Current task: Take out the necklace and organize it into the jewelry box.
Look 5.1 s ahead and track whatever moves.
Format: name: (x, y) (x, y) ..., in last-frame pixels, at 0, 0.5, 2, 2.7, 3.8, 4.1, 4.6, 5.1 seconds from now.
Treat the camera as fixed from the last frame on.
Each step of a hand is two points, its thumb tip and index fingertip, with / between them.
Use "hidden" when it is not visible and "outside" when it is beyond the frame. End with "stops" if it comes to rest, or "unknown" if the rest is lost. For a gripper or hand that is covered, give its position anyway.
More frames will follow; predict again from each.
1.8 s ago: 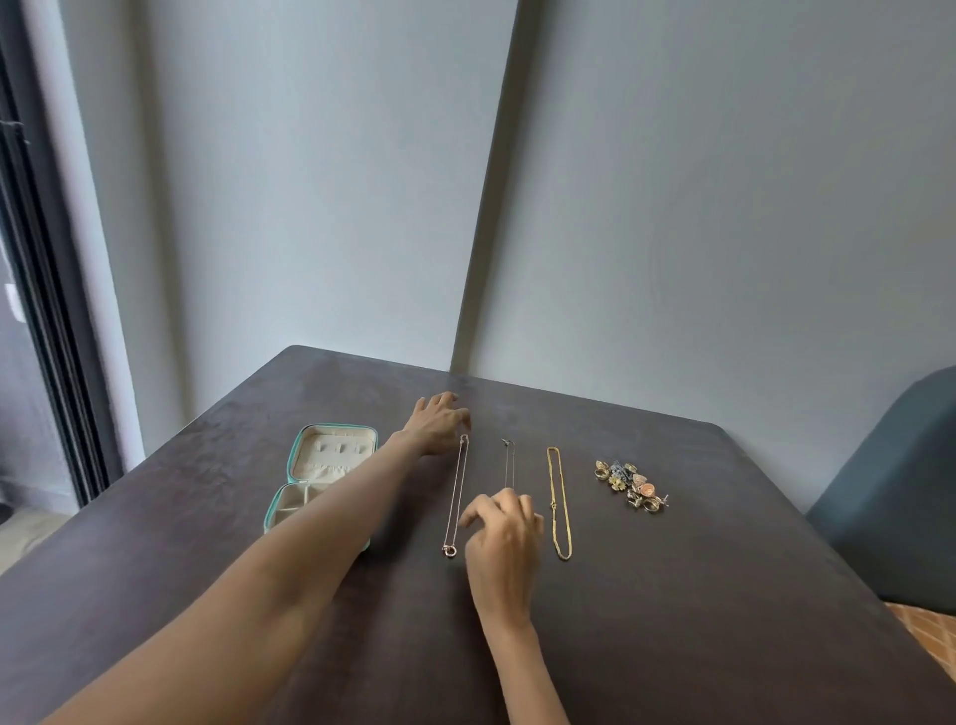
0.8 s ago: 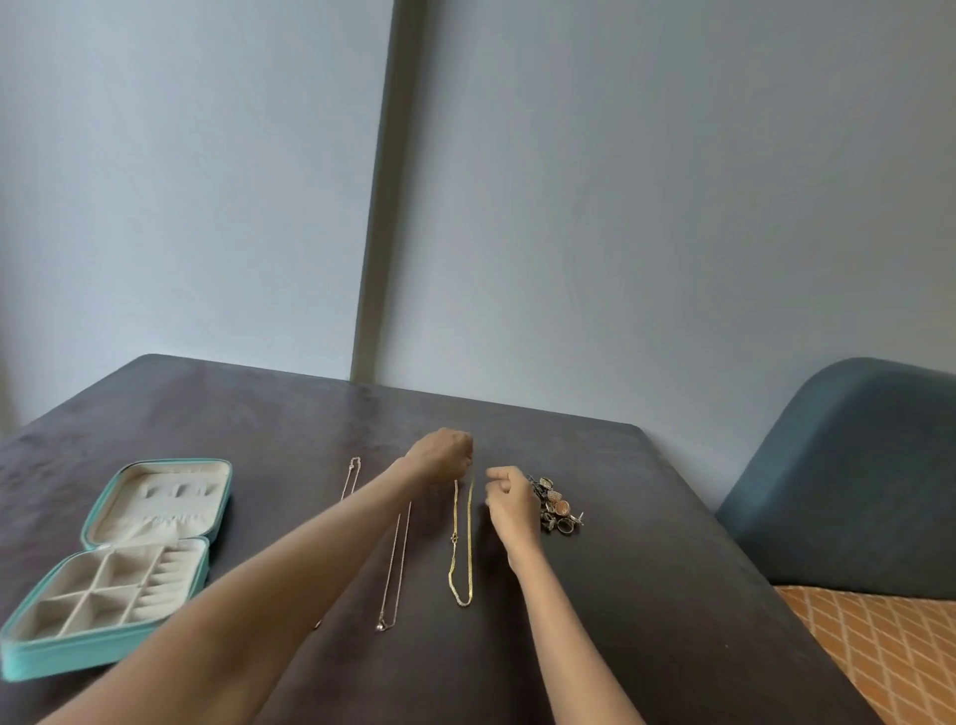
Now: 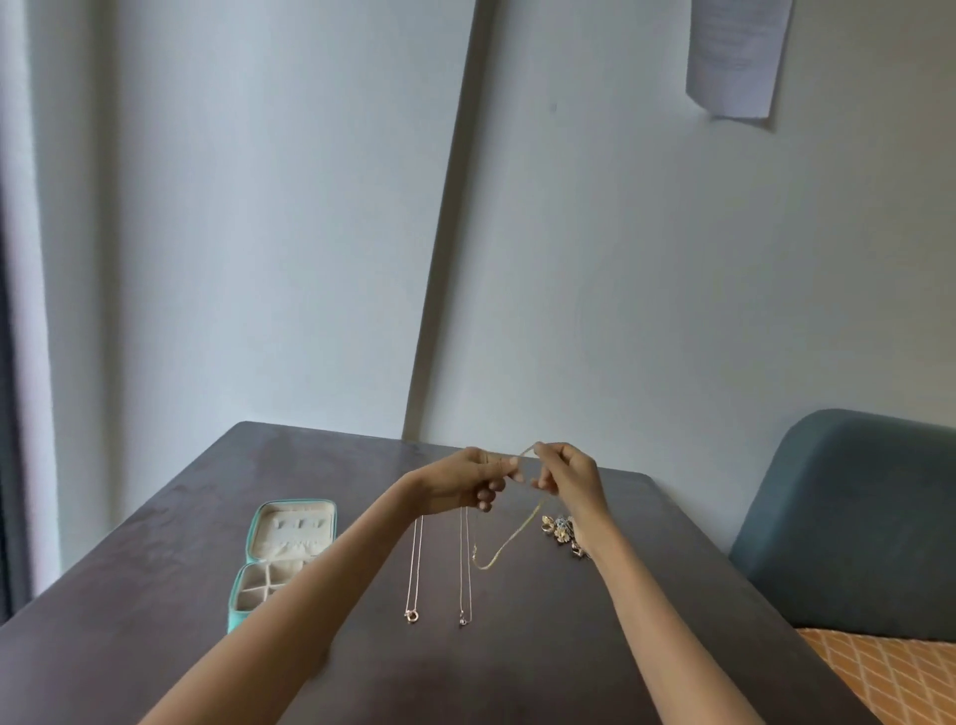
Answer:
thick gold chain necklace: (508, 523) (486, 542) (513, 549) (513, 532) (528, 508) (530, 504) (522, 493) (506, 489)
left hand: (519, 456)/(522, 476) (490, 437)/(507, 448) (520, 506)/(518, 536) (521, 498)/(523, 517) (523, 507)/(526, 513) (522, 509)/(522, 514) (512, 500)/(518, 485) (500, 500)/(508, 494)
right hand: (540, 447)/(535, 460) (490, 500)/(485, 511) (519, 522)/(525, 508) (525, 516)/(518, 522) (535, 490)/(529, 497) (534, 478)/(532, 489) (533, 482)/(535, 485) (507, 476)/(506, 479)

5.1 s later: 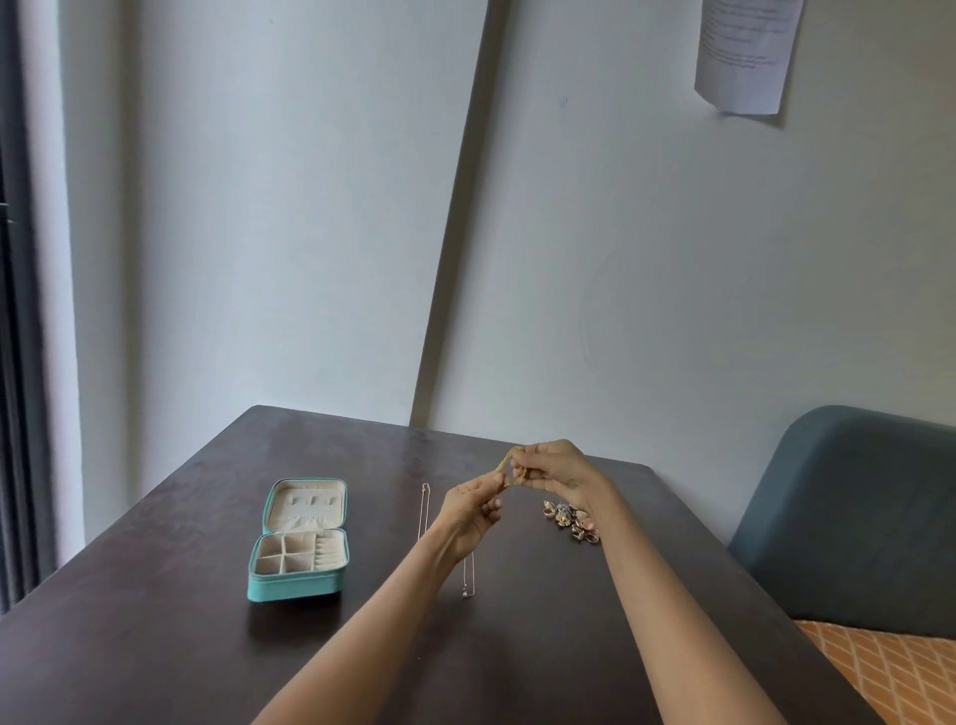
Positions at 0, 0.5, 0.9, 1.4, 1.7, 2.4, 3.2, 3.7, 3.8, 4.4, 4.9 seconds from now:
thick gold chain necklace: (509, 468) (475, 455) (432, 451) (350, 481) (316, 508) stops
turquoise jewelry box: (300, 540) (300, 540) (300, 540) (300, 544) (303, 554) (318, 549) (321, 551) (318, 547) (319, 547) (324, 548) (327, 551)
left hand: (504, 481)/(512, 476) (469, 469)/(460, 457) (359, 438)/(359, 433) (273, 505)/(270, 509) (298, 500)/(300, 498) (304, 499)/(311, 491) (301, 499)/(307, 484) (302, 495)/(307, 475) (301, 496)/(307, 475) (302, 497)/(309, 485) (301, 499)/(307, 488)
right hand: (511, 458)/(510, 461) (480, 440)/(497, 418) (430, 435)/(444, 415) (357, 466)/(359, 457) (320, 493)/(321, 488) (312, 493)/(309, 493) (322, 477)/(314, 470) (344, 545)/(313, 527) (349, 554)/(313, 533) (347, 562)/(311, 546) (344, 562)/(308, 547)

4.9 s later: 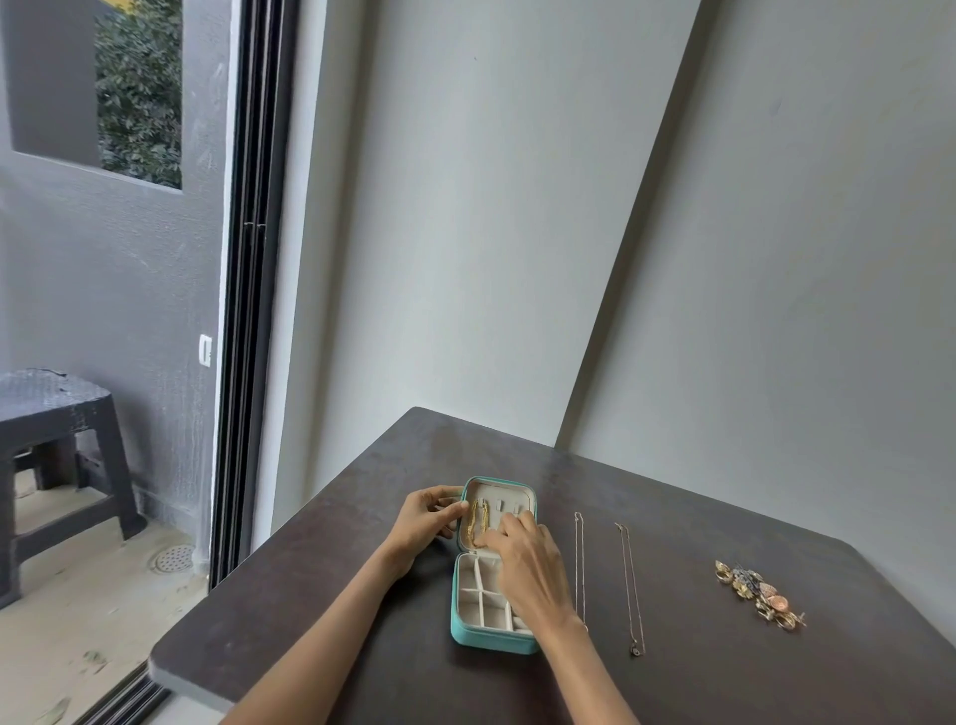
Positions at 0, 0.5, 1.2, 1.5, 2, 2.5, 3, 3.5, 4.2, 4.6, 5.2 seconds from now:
thin necklace with small pendant: (630, 587) (630, 587) (630, 587) (630, 587) (649, 575) (695, 601) (690, 578) (714, 527) (704, 559) (699, 561) (676, 540)
left hand: (466, 505)/(472, 496) (449, 488)/(456, 491) (554, 491)/(562, 485) (614, 499)/(621, 496) (627, 500)/(635, 500) (669, 492)/(663, 534) (644, 492)/(664, 512) (670, 481)/(671, 506) (661, 549)/(672, 570) (655, 501)/(689, 538) (615, 493)/(664, 514)
right hand: (505, 580)/(474, 556) (537, 544)/(514, 535) (631, 539)/(623, 540) (646, 537)/(647, 552) (631, 516)/(633, 534) (696, 508)/(710, 512) (646, 528)/(650, 557) (678, 518)/(683, 551) (680, 522)/(682, 549) (680, 554)/(674, 557) (655, 554)/(654, 548)

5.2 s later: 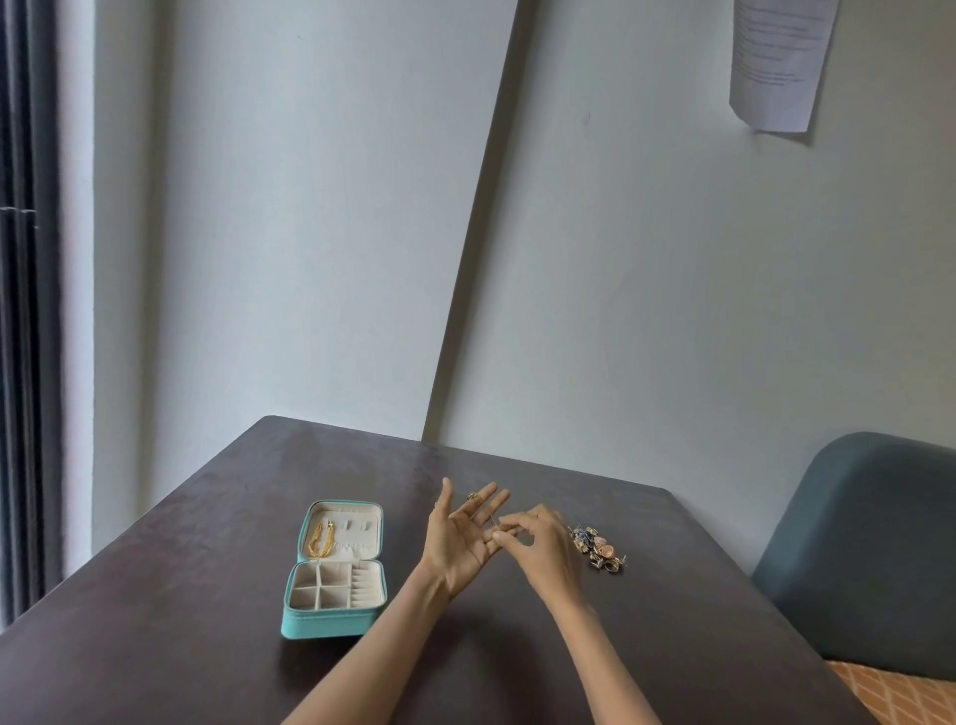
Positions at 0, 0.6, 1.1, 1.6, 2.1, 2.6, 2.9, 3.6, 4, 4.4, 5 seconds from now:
thin necklace with small pendant: (485, 520) (509, 541) (520, 532) (510, 512) (499, 503) (442, 500) (372, 511) (348, 543) (351, 538) stops
left hand: (459, 481)/(505, 493) (513, 542)/(525, 535) (522, 529)/(529, 523) (507, 525)/(500, 508) (493, 502)/(484, 482) (402, 461)/(407, 452) (314, 506)/(298, 502) (317, 509)/(313, 506) (316, 512)/(318, 505) stops
right hand: (496, 532)/(497, 526) (518, 520)/(515, 528) (521, 510)/(518, 521) (513, 496)/(517, 484) (502, 481)/(502, 467) (436, 477)/(444, 467) (375, 484)/(384, 473) (350, 513)/(347, 505) (361, 498)/(350, 499) (352, 514)/(346, 506) (362, 550)/(347, 524)

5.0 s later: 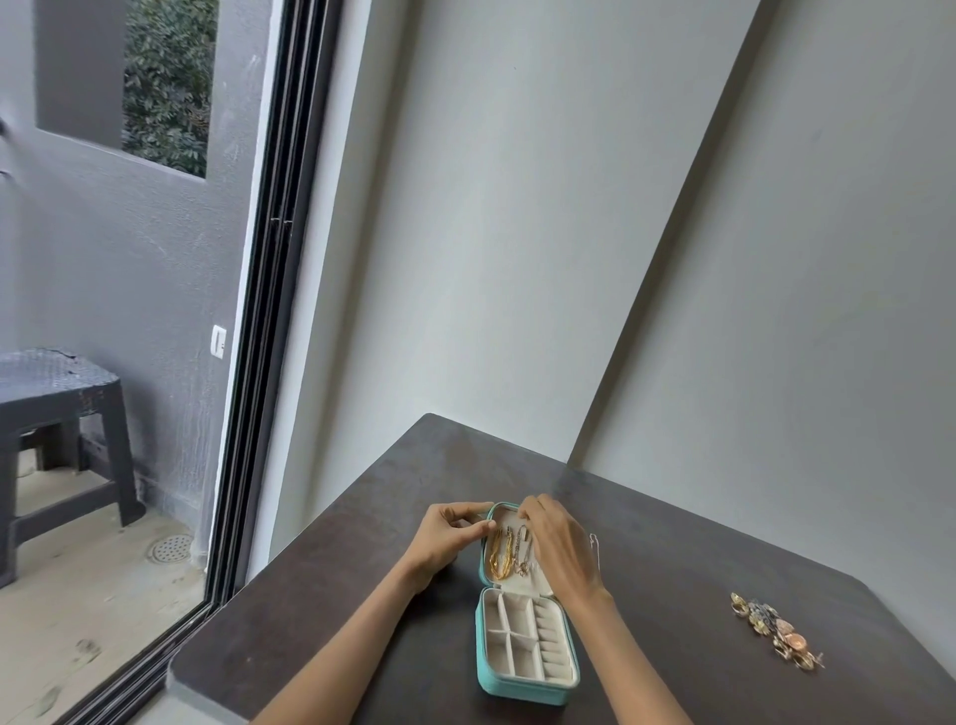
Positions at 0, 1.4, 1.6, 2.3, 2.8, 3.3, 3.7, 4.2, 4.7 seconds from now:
thin necklace with small pendant: (523, 550) (526, 555) (525, 557) (523, 571) stops
rose gold necklace with ring pendant: (596, 553) (596, 553) (596, 553) (596, 553) (596, 553) (596, 553) (626, 592) (705, 620) (780, 655)
left hand: (495, 526)/(498, 507) (494, 527)/(499, 505) (494, 527)/(499, 505) (479, 516)/(484, 518) (521, 487)/(526, 488) (577, 502)/(593, 499) (611, 503)/(616, 506) (656, 493)/(651, 520) (652, 524)/(670, 545)
right hand: (529, 566)/(522, 538) (545, 588)/(524, 579) (553, 593)/(525, 578) (559, 588)/(551, 566) (618, 571)/(605, 558) (603, 539)/(606, 546) (611, 523)/(602, 538) (668, 538)/(680, 550) (656, 524)/(670, 553)

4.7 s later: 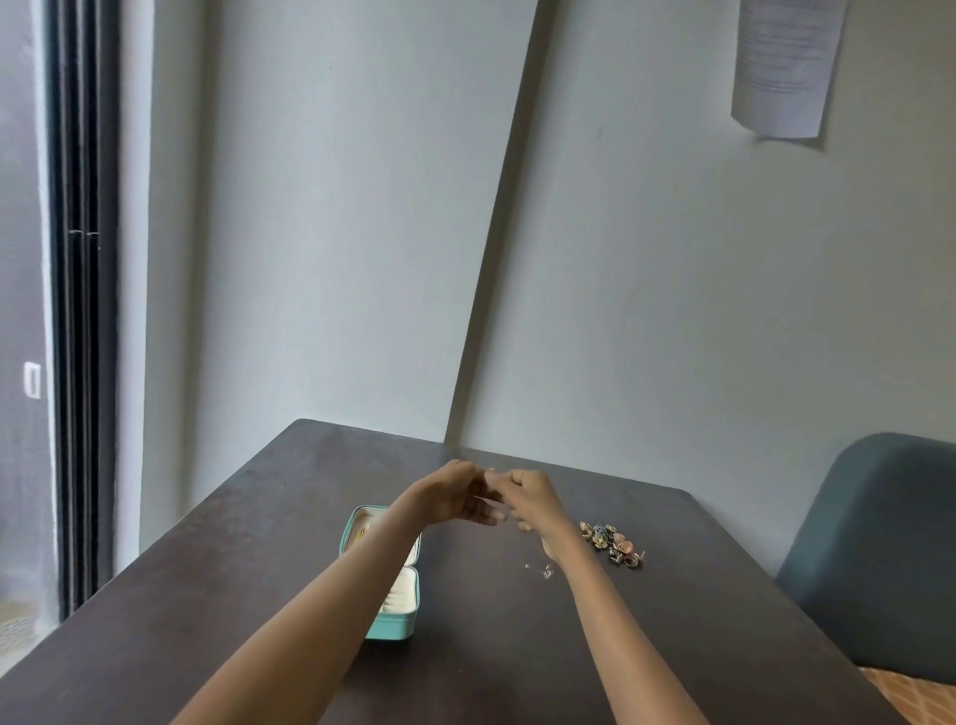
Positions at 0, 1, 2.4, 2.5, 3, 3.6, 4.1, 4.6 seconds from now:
rose gold necklace with ring pendant: (520, 541) hidden (491, 514) (493, 510) (526, 534) (523, 535) (529, 510) (533, 500)
left hand: (491, 477)/(506, 491) (493, 514)/(503, 534) (490, 493)/(515, 498) (497, 514)/(514, 501) (526, 527)/(520, 521) (529, 524)/(527, 521) (526, 516)/(523, 512) (522, 512)/(516, 501)
right hand: (489, 475)/(500, 496) (498, 504)/(502, 527) (505, 526)/(503, 530) (510, 520)/(506, 525) (532, 512)/(528, 525) (529, 511)/(525, 519) (539, 499)/(546, 483) (541, 484)/(541, 472)

